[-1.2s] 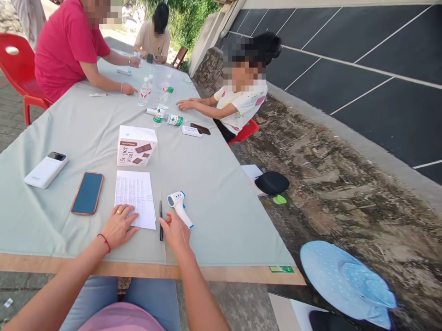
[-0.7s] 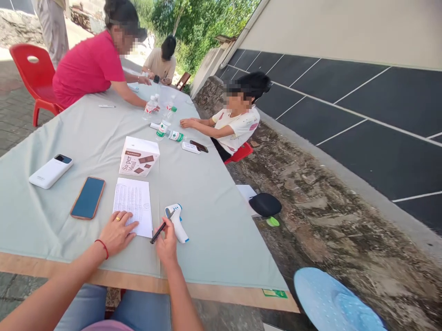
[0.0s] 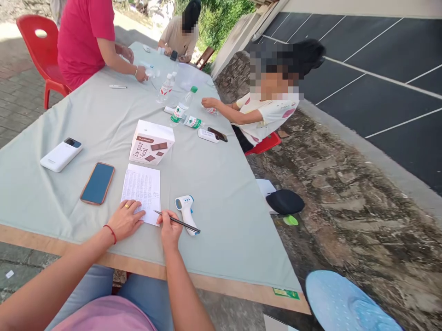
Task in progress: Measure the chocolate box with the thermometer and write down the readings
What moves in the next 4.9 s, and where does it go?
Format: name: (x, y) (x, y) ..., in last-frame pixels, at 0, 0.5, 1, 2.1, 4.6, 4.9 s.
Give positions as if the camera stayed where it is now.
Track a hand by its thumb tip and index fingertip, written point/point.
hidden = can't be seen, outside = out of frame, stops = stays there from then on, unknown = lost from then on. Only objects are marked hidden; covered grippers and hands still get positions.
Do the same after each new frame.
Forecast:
black pen: (178, 222) (171, 221) (168, 220) stops
Super Meal chocolate box: (152, 144) (152, 144) (152, 144) (152, 144) hidden (151, 158)
right hand: (164, 211)/(161, 213) (154, 212)/(154, 215) (152, 212)/(152, 216) (154, 212)/(153, 216) (184, 215)/(185, 212) (182, 210)/(178, 211)

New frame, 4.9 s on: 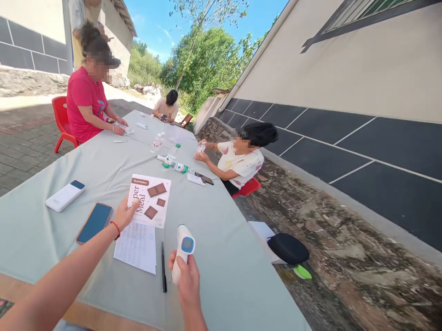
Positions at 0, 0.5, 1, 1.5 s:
white and blue infrared thermometer: (183, 250) (151, 247) stops
Super Meal chocolate box: (148, 200) (151, 215) stops
left hand: (140, 199)/(139, 195) (138, 218)/(137, 210) stops
right hand: (177, 254)/(174, 256) (149, 247)/(146, 253) (148, 246)/(145, 244) (148, 246)/(146, 245)

